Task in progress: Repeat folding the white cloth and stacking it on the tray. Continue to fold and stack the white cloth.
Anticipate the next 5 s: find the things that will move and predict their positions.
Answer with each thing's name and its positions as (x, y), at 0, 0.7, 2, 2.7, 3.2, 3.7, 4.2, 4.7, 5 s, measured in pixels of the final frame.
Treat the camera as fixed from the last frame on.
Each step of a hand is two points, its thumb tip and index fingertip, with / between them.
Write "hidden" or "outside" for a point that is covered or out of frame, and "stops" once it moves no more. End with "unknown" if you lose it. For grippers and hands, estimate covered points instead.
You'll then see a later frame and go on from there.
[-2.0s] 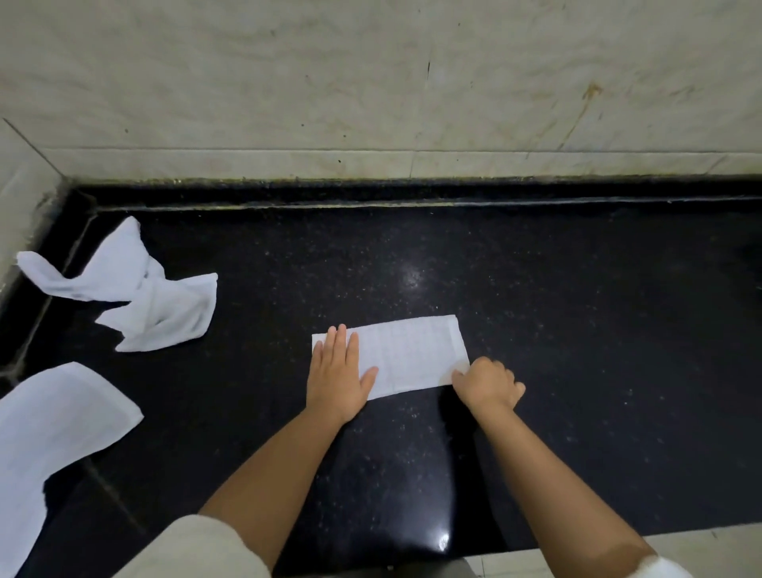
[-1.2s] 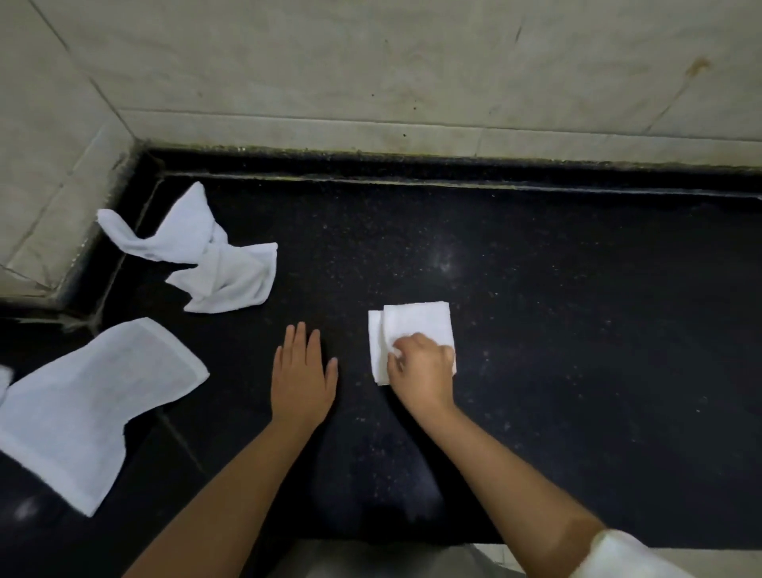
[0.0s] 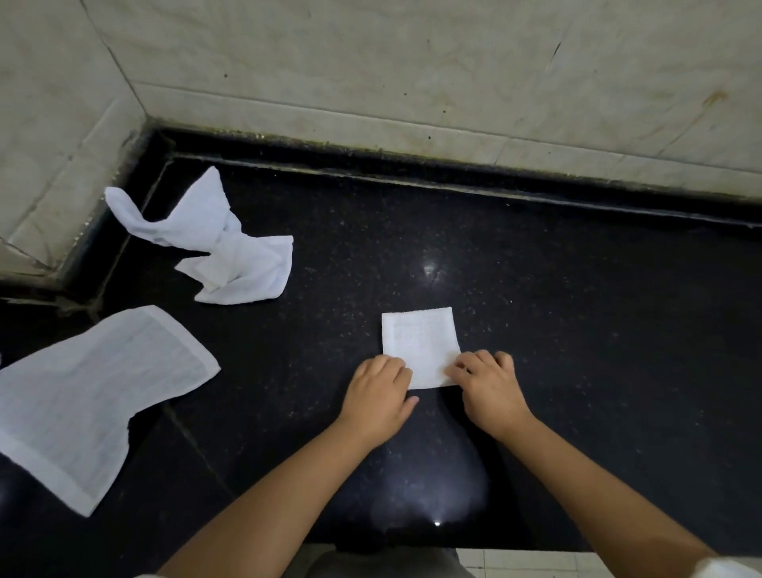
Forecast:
white square cloth: (420, 346) (614, 412) outside outside outside outside outside hidden hidden
left hand: (415, 410)/(403, 395) (579, 389)/(561, 391) outside outside outside outside outside unknown
right hand: (478, 416)/(459, 395) (632, 405)/(629, 396) outside outside outside outside outside outside outside

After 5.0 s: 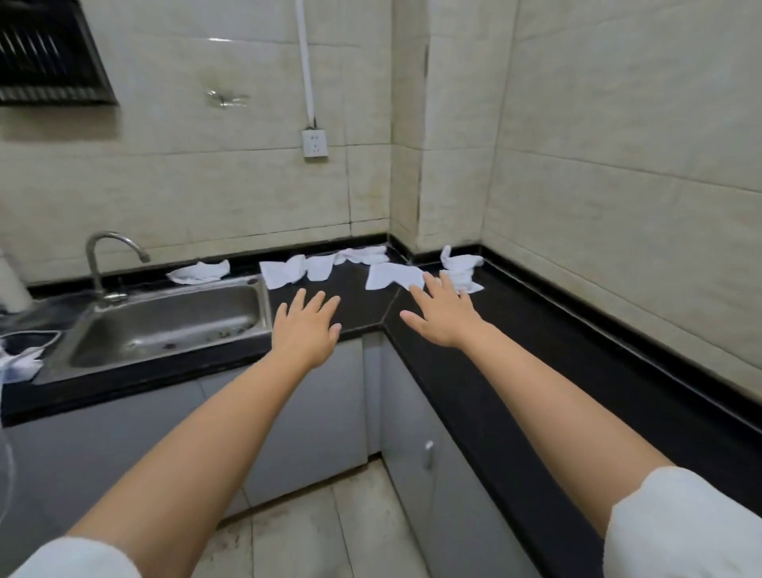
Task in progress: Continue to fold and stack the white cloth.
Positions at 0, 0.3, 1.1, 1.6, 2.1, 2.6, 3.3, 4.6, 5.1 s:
white square cloth: (393, 275) (393, 275) (394, 277) (399, 273) (494, 261) (474, 370) (490, 388) (498, 362) (499, 373)
left hand: (338, 318)/(335, 290) (337, 266)/(335, 249) (379, 282)/(374, 283) (388, 268)/(383, 274) (464, 230)/(477, 230) (446, 348)/(437, 349) (484, 334)/(487, 340) (457, 334)/(453, 334) (484, 344)/(497, 336)
right hand: (403, 311)/(410, 284) (409, 254)/(416, 240) (401, 284)/(406, 284) (413, 270)/(415, 273) (523, 243)/(527, 247) (479, 401)/(473, 393) (539, 392)/(536, 394) (509, 396)/(506, 390) (514, 393)/(520, 411)

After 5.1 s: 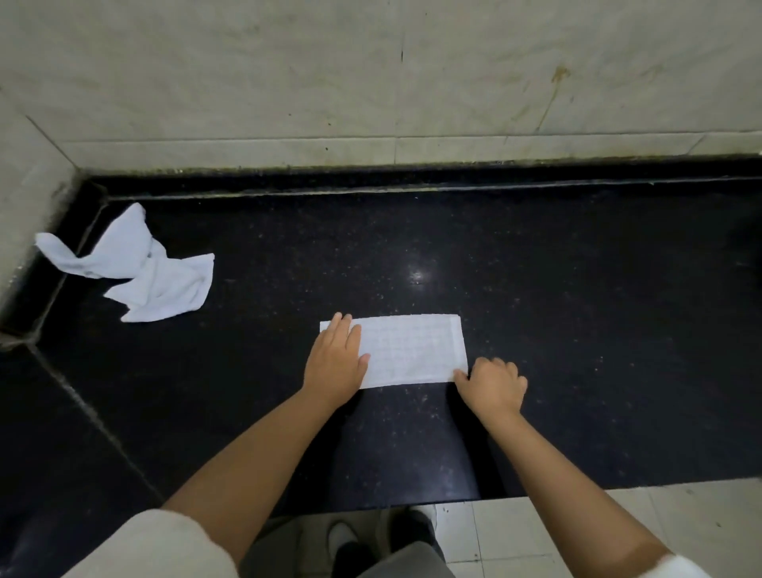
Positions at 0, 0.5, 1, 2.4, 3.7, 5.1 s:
white square cloth: (399, 349) (397, 348) (351, 340) (350, 347) outside outside
left hand: (365, 347)/(354, 315) (375, 350)/(355, 316) (291, 360)/(285, 335) (281, 403)/(283, 388) (740, 406)/(733, 394) outside
right hand: (463, 364)/(479, 370) (465, 371)/(474, 368) (358, 345)/(358, 345) (363, 400)/(347, 382) outside outside

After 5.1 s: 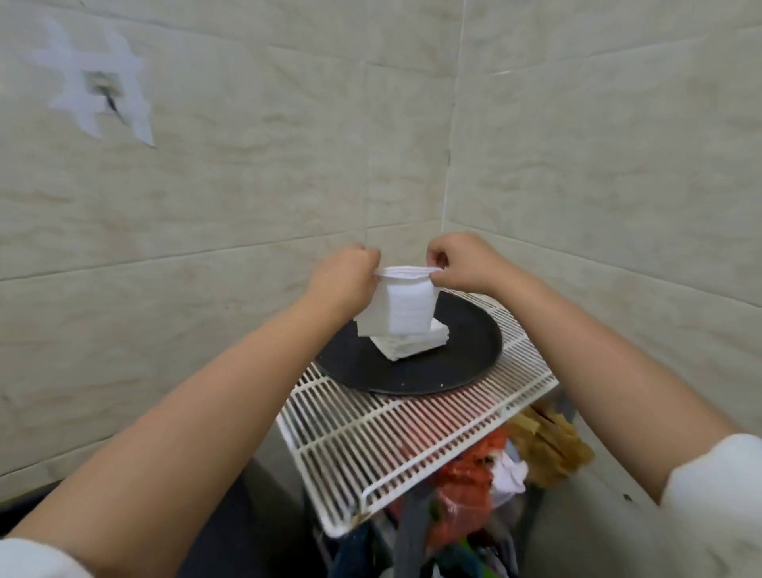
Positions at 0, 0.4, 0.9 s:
white square cloth: (399, 301) (413, 308) (412, 311)
left hand: (373, 268)/(367, 261) (390, 312)/(389, 306) (407, 328)/(397, 324)
right hand: (440, 272)/(432, 271) (444, 309)/(441, 310) (443, 319)/(439, 322)

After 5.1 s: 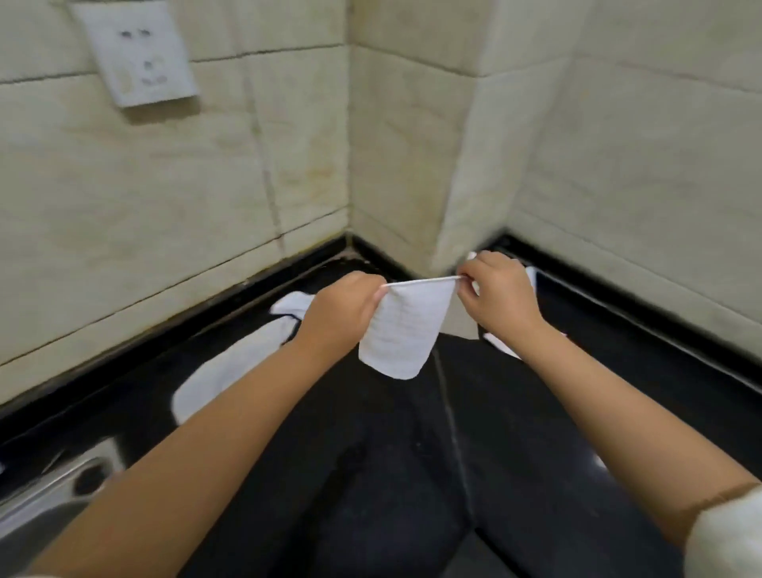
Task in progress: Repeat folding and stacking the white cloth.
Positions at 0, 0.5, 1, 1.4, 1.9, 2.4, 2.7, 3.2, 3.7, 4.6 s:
white square cloth: (411, 322) outside outside (750, 562) (744, 560) outside (746, 541) (748, 551) (734, 545) (692, 510)
left hand: (384, 288)/(374, 306) (687, 419)/(663, 413) (655, 544)/(660, 548) (667, 467)/(658, 467) (666, 461)/(657, 458) (735, 432)/(711, 431) (607, 507)/(619, 511) (670, 520)/(646, 519) (685, 519)/(667, 466) (575, 457)/(561, 417)
right hand: (465, 276)/(463, 284) outside outside outside outside outside outside outside outside (641, 534)/(631, 515)

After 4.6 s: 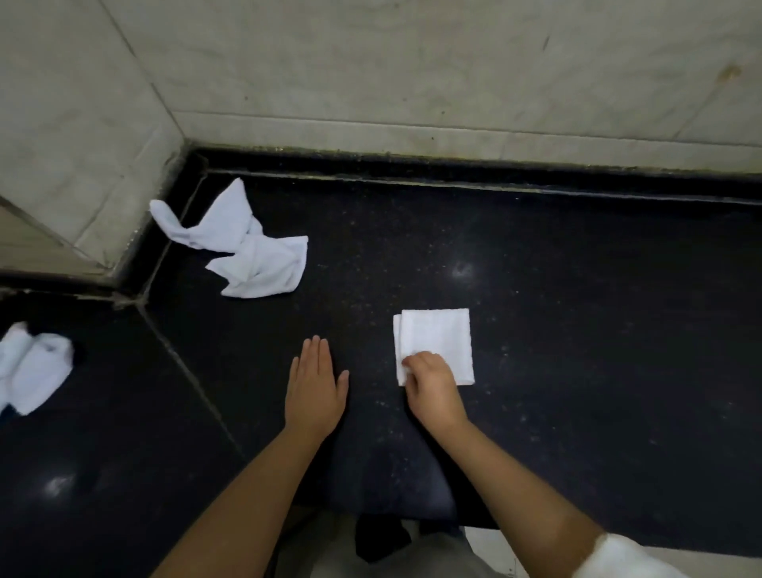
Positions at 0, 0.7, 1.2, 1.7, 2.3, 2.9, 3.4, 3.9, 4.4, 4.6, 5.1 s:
white square cloth: (435, 343) (430, 346) (427, 347) (480, 377) outside outside outside outside outside outside outside
left hand: (343, 364)/(319, 333) (338, 371)/(321, 345) (421, 425)/(411, 401) (430, 422)/(441, 425) outside outside outside outside outside outside outside
right hand: (416, 386)/(404, 377) (414, 398)/(400, 384) (474, 407)/(459, 397) (524, 399)/(509, 396) outside outside unknown

